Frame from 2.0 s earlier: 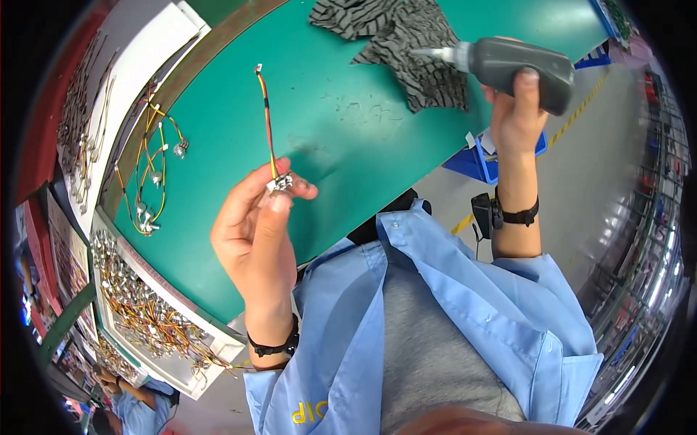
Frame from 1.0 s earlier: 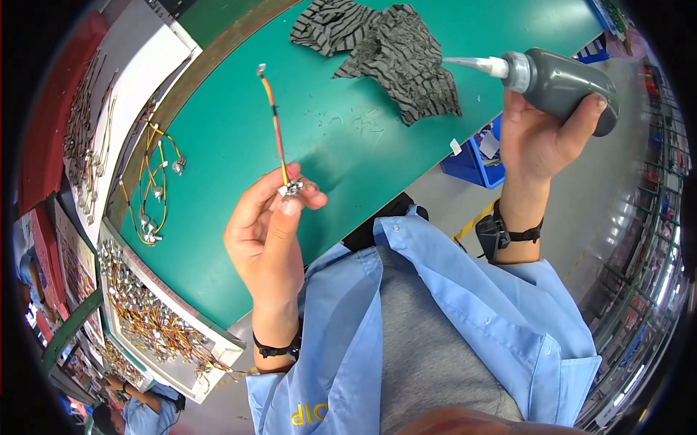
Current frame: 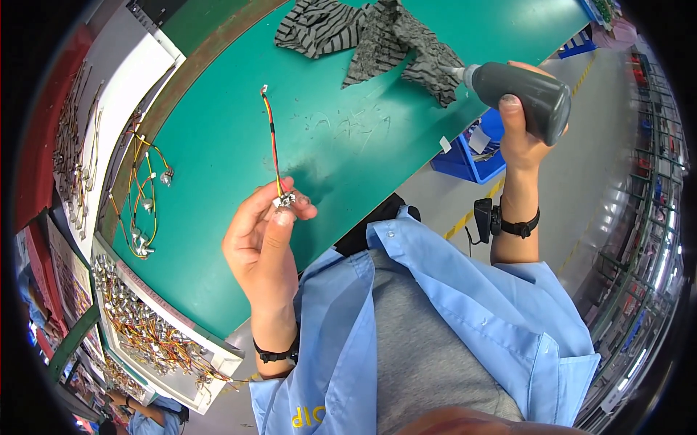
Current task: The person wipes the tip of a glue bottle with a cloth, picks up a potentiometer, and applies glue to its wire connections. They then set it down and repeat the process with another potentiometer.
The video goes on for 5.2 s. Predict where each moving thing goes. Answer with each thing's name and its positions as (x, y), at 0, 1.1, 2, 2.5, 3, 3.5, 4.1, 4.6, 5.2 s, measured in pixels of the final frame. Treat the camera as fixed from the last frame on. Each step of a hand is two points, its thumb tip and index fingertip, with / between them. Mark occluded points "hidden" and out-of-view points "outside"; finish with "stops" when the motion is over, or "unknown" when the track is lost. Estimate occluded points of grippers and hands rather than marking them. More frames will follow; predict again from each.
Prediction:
dark grey glue bottle: (518, 94) (509, 181) (466, 247) (476, 238) (477, 240) (480, 237) (476, 235) (483, 233) (480, 240)
potentiometer with coloured wires: (284, 200) (282, 249) (273, 266) (272, 267) (275, 265) (273, 268) stops
left hand: (286, 212)/(284, 181) (289, 263)/(266, 216) (289, 288)/(261, 243) (289, 289)/(262, 244) (288, 286)/(268, 241) unknown
right hand: (498, 91)/(514, 69) (615, 240)/(489, 61) (506, 288)/(431, 121) (552, 343)/(435, 149) (552, 344)/(428, 165) (558, 336)/(447, 140) (549, 338)/(439, 144) (554, 333)/(453, 142) (549, 334)/(442, 154)

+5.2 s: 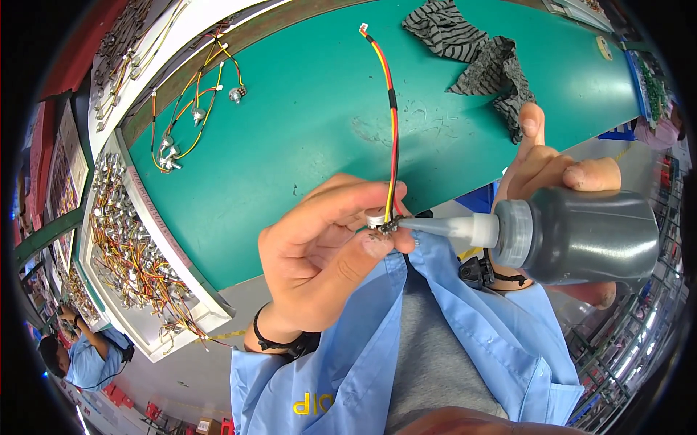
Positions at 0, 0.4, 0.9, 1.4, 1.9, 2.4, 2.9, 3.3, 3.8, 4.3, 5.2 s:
dark grey glue bottle: (573, 236) (573, 232) (573, 231) (568, 219) (527, 131) (506, 117) (478, 112) (471, 110) (474, 106) (475, 106) (472, 126)
potentiometer with coloured wires: (380, 221) (379, 222) (379, 223) (378, 220) (377, 216) (361, 194) (158, 84) (114, 31) (135, 48) (139, 47) hidden
potentiometer with coloured wires: (236, 95) (236, 95) (236, 95) (236, 95) (236, 95) (236, 95) (236, 95) (236, 95) (236, 95) (236, 95) (271, 78)
left hand: (380, 241)/(392, 190) (378, 242)/(391, 190) (378, 242)/(391, 189) (373, 234)/(380, 164) (367, 231)/(393, 169) (349, 212)/(372, 145) (154, 94)/(165, 66) (109, 35)/(114, 30) (132, 50)/(133, 45) (133, 48)/(132, 42) (238, 112)/(231, 101)
right hand: (592, 322)/(576, 171) (597, 316)/(581, 165) (594, 311)/(580, 166) (601, 294)/(595, 162) (565, 128)/(502, 103) (531, 106)/(484, 98) (505, 103)/(455, 95) (497, 103)/(447, 95) (500, 100)/(447, 92) (503, 100)/(448, 90) (503, 119)/(461, 122)

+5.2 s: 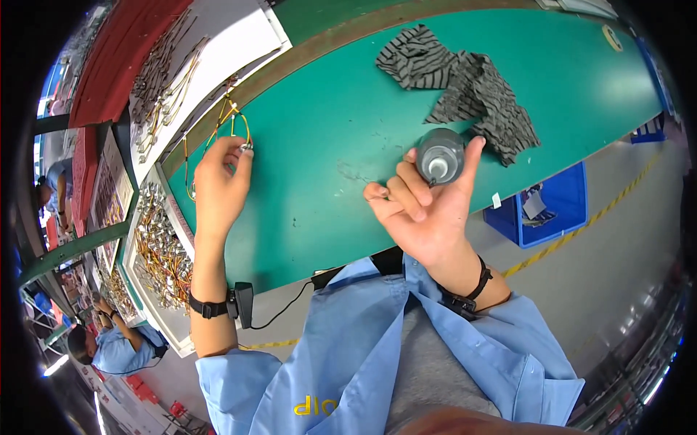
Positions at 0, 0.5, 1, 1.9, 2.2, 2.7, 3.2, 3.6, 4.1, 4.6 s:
dark grey glue bottle: (440, 157) (465, 197) (563, 187) (553, 180) (530, 167) (541, 186) (464, 199) (463, 249) (471, 311) (414, 260)
grey striped cloth: (485, 103) (485, 103) (491, 109) (492, 125) (463, 151) (439, 95) (440, 104) stops
potentiometer with coloured wires: (246, 147) (337, 166) (440, 123) (445, 156) (401, 163) (382, 117) (339, 249) (330, 262) (347, 301) (350, 305)
left hand: (250, 156)/(244, 147) (339, 172)/(331, 156) (471, 120)/(451, 123) (481, 159)/(446, 155) (445, 175)/(403, 177) (420, 117)/(393, 125) (341, 242)/(359, 237) (340, 264)/(337, 234) (350, 300)/(344, 281) (376, 290)/(374, 279)
right hand: (481, 143)/(420, 156) (507, 180)/(453, 203) (591, 194)/(558, 179) (578, 186)/(540, 161) (559, 161)/(515, 156) (573, 177)/(533, 178) (502, 179)/(443, 198) (514, 255)/(438, 226) (507, 356)/(469, 260) (505, 356)/(469, 260)

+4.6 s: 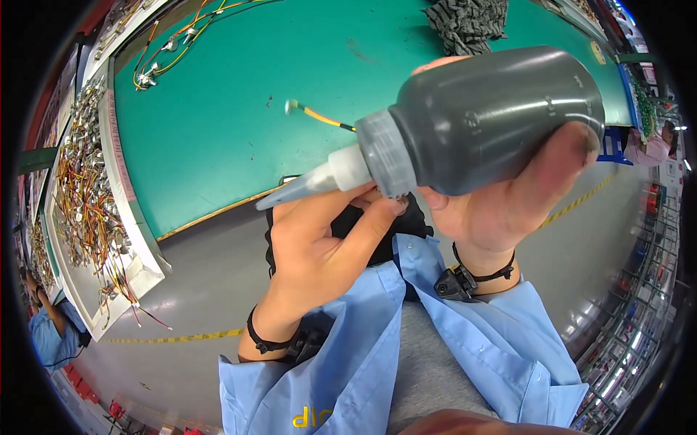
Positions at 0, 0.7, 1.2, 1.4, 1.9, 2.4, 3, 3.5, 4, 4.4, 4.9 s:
dark grey glue bottle: (479, 125) (554, 214) (555, 214) (556, 213) (556, 210) (555, 213) (554, 211) (554, 210) (554, 209) (551, 200) (522, 115)
potentiometer with coloured wires: (371, 197) (377, 212) (379, 213) (379, 213) (378, 213) (380, 213) (379, 214) (378, 215) (378, 215) (376, 215) (358, 204)
left hand: (383, 209)/(384, 187) (379, 222)/(368, 182) (383, 223)/(371, 189) (385, 223)/(373, 189) (385, 222)/(369, 187) (387, 222)/(374, 186) (386, 224)/(373, 189) (385, 221)/(373, 185) (386, 222)/(372, 185) (382, 225)/(369, 183) (359, 220)/(362, 159)
right hand: (620, 241)/(567, 106) (596, 307)/(553, 152) (595, 298)/(554, 152) (594, 296)/(552, 149) (596, 293)/(552, 141) (591, 292)/(552, 151) (598, 283)/(553, 152) unknown

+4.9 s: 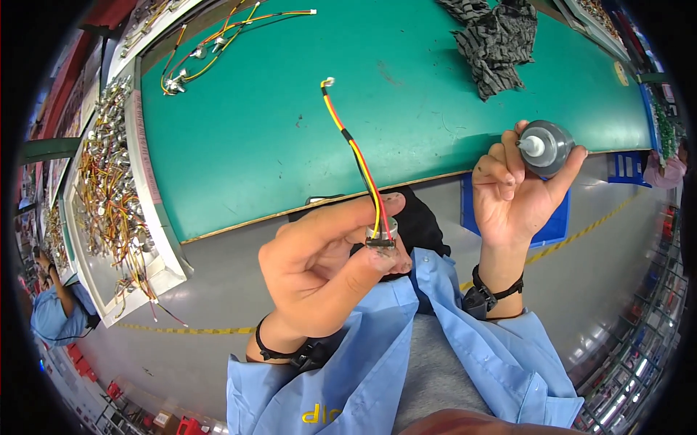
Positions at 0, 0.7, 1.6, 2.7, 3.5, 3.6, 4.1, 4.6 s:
dark grey glue bottle: (544, 147) (557, 210) (555, 210) (560, 144) (585, 105) (583, 99) (575, 78) (572, 79)
potentiometer with coloured wires: (381, 236) (439, 243) (433, 247) (365, 121) outside outside outside outside
left hand: (381, 251)/(388, 194) (416, 265)/(429, 213) (413, 265)/(418, 203) (352, 147)/(378, 88) outside outside outside (178, 4)/(179, 2)
right hand: (582, 154)/(521, 120) (612, 238)/(546, 151) (612, 237)/(542, 152) (595, 150)/(538, 113) (608, 120)/(569, 79) (607, 114)/(567, 74) (601, 93)/(555, 54) (598, 92)/(552, 54)

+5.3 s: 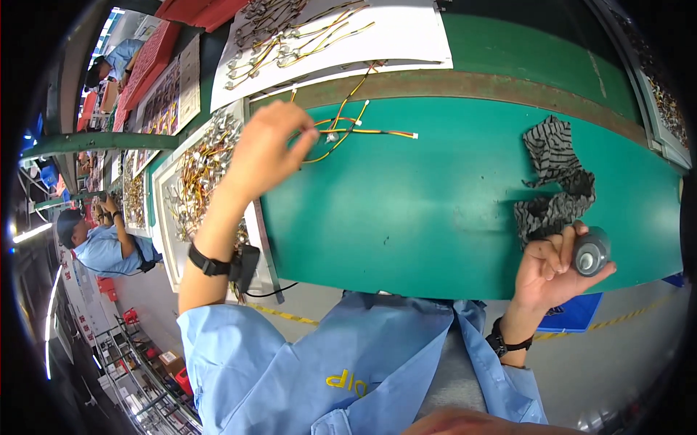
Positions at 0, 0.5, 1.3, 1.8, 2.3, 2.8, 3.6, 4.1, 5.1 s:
dark grey glue bottle: (590, 252) (520, 272) (471, 272) (553, 302) (565, 294) (546, 302) (513, 287) (512, 303) (417, 297)
grey striped cloth: (553, 211) (553, 211) (553, 211) (553, 211) (544, 231) (507, 281) (467, 277) (502, 207) (502, 207)
potentiometer with coloured wires: (292, 161) (294, 161) (301, 226) (322, 239) (346, 254) (346, 254) (346, 254) (346, 254) (392, 299)
left hand: (309, 132)/(309, 123) (290, 177)/(287, 166) (305, 229)/(305, 221) (425, 252)/(426, 235) (520, 233)/(518, 216) (494, 283)/(496, 259) (464, 277)/(453, 253) (354, 253)/(343, 241) (392, 298)/(390, 288)
right hand: (612, 265)/(582, 229) (553, 268)/(510, 268) (494, 256)/(461, 274) (570, 307)/(550, 289) (582, 307)/(560, 277) (565, 306)/(534, 283) (541, 284)/(501, 280) (541, 303)/(494, 291) (456, 300)/(402, 281)

